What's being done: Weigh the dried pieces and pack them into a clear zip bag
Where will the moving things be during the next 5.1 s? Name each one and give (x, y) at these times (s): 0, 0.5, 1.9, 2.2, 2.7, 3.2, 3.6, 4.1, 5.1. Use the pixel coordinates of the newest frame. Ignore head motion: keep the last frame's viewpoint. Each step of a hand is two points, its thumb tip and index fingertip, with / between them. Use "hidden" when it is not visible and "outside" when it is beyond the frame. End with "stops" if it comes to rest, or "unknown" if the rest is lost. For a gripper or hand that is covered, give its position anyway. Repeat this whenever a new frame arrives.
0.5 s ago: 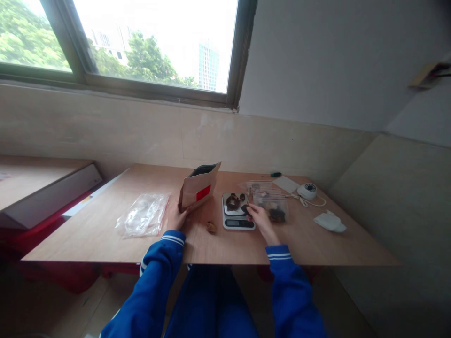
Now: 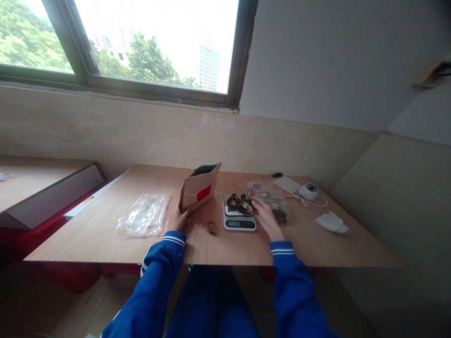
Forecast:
brown paper pouch with red label: (199, 188) (199, 188) (199, 187) (199, 188) (199, 188) (189, 184) (191, 184) (192, 188) (192, 188)
clear zip bag: (144, 215) (144, 215) (144, 215) (144, 215) (144, 215) (144, 215) (144, 215) (145, 213) (226, 209)
curled brown dried piece: (212, 228) (212, 228) (211, 229) (227, 212) (233, 210) (233, 210) (233, 210) (233, 210) hidden
left hand: (193, 205)/(187, 197) (194, 205)/(187, 197) (193, 205)/(188, 199) (192, 205)/(186, 196) (193, 206)/(187, 197) (185, 204)/(179, 197) (186, 205)/(175, 199) (154, 220)/(148, 217) (223, 228)/(225, 218)
right hand: (251, 201)/(250, 197) (254, 199)/(256, 197) (212, 234)/(209, 234) (229, 214)/(224, 213) (238, 214)/(231, 211) (263, 225)/(255, 222) (263, 226)/(256, 225) (263, 225)/(256, 224) (235, 221)/(227, 218)

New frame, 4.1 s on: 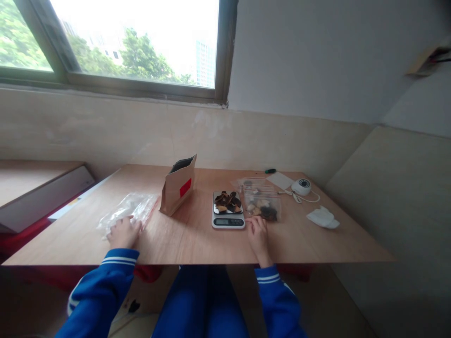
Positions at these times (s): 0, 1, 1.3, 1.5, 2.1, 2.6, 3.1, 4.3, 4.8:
clear zip bag: (128, 214) (202, 208) (212, 214) (211, 214) (196, 216) (196, 215) (196, 214) (195, 217) (195, 218)
left hand: (140, 220)/(134, 217) (206, 227)/(206, 217) (209, 222)/(211, 217) (206, 221)/(207, 219) (186, 217)/(188, 217) (186, 215)/(188, 215) stops
right hand: (251, 223)/(244, 222) (215, 220)/(209, 216) (211, 218)/(211, 222) (210, 217)/(217, 223) (231, 203)/(234, 196) (233, 206)/(233, 202) (226, 199)/(227, 194) (220, 207)/(219, 201) (227, 201)/(227, 200)

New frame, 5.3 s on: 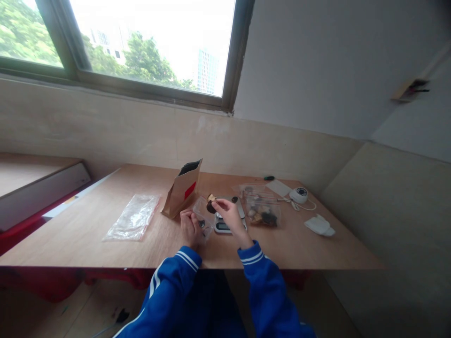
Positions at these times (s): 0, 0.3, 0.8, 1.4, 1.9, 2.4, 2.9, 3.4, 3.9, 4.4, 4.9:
clear zip bag: (203, 220) (202, 220) (203, 221) (203, 221) (203, 221) (202, 221) (203, 216) (210, 219) (215, 223) (227, 230) (230, 231)
bunch of dark dried pieces: (211, 204) (204, 224) (203, 225) (203, 224) (202, 225) (202, 224) (202, 223) (211, 225) (214, 227) (227, 232) (229, 230)
left hand: (192, 215)/(193, 216) (191, 215)/(193, 215) (192, 215)/(194, 216) (192, 215)/(194, 216) (192, 215)/(194, 216) (191, 215)/(193, 216) (190, 218)/(192, 218) (190, 212)/(187, 206) (194, 212)/(196, 213) (209, 217)/(211, 218) (213, 220)/(213, 221)
right hand: (213, 203)/(213, 202) (220, 201)/(216, 200) (230, 204)/(227, 200) (219, 202)/(215, 194) (236, 207)/(232, 203) (217, 202)/(213, 198) (206, 219)/(214, 204) (221, 211)/(218, 212) (232, 215)/(226, 215) (246, 222)/(243, 222) (248, 222)/(248, 223)

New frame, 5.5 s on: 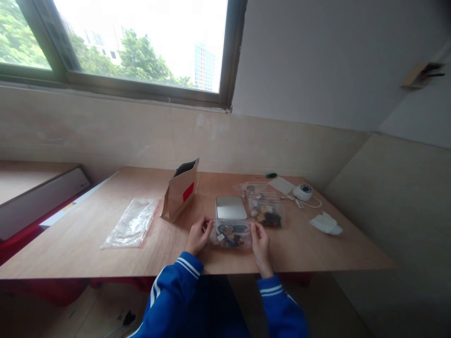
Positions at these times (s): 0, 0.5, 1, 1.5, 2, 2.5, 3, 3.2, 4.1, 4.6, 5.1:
right hand: (253, 224)/(250, 225) (253, 225)/(250, 226) (251, 225)/(249, 224) (251, 225)/(250, 225) (249, 226)/(248, 224) (247, 227)/(247, 226) (249, 226)/(249, 226) (250, 226)/(249, 226) (245, 228)/(244, 227) (245, 227)/(245, 228) (242, 229)/(241, 226)

